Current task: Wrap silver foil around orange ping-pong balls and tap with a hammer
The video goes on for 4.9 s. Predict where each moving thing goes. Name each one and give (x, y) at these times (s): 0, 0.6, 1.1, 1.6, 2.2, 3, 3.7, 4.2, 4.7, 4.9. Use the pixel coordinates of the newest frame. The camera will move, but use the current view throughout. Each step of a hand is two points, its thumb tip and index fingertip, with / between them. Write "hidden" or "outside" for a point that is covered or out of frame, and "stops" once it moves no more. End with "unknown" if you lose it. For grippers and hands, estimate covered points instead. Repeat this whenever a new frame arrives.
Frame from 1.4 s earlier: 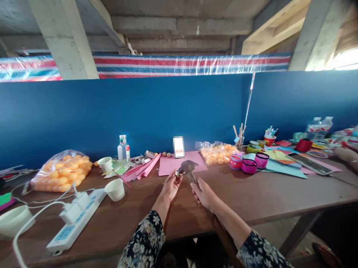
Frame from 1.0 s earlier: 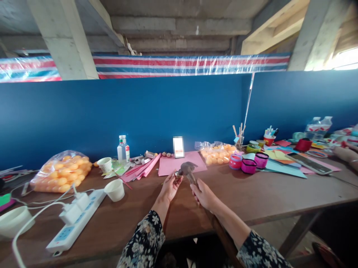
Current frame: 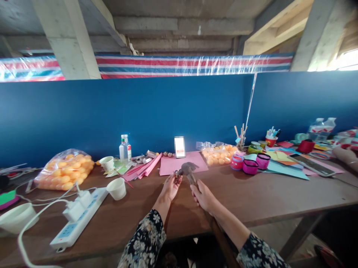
claw hammer with wooden handle: (212, 218) (213, 218) (217, 217) (246, 200) (251, 192) (249, 186) stops
orange ping-pong ball with silver foil: (177, 174) (179, 173) (178, 173) (178, 174) (178, 174) (178, 174) (183, 175) stops
right hand: (192, 185)/(195, 189) (192, 186)/(195, 189) (194, 184)/(198, 189) (222, 188)/(222, 187) (229, 186)/(226, 182) (185, 178)/(184, 170) (185, 179)/(184, 172) (185, 179)/(183, 172) (186, 175)/(186, 170) (187, 174)/(186, 171)

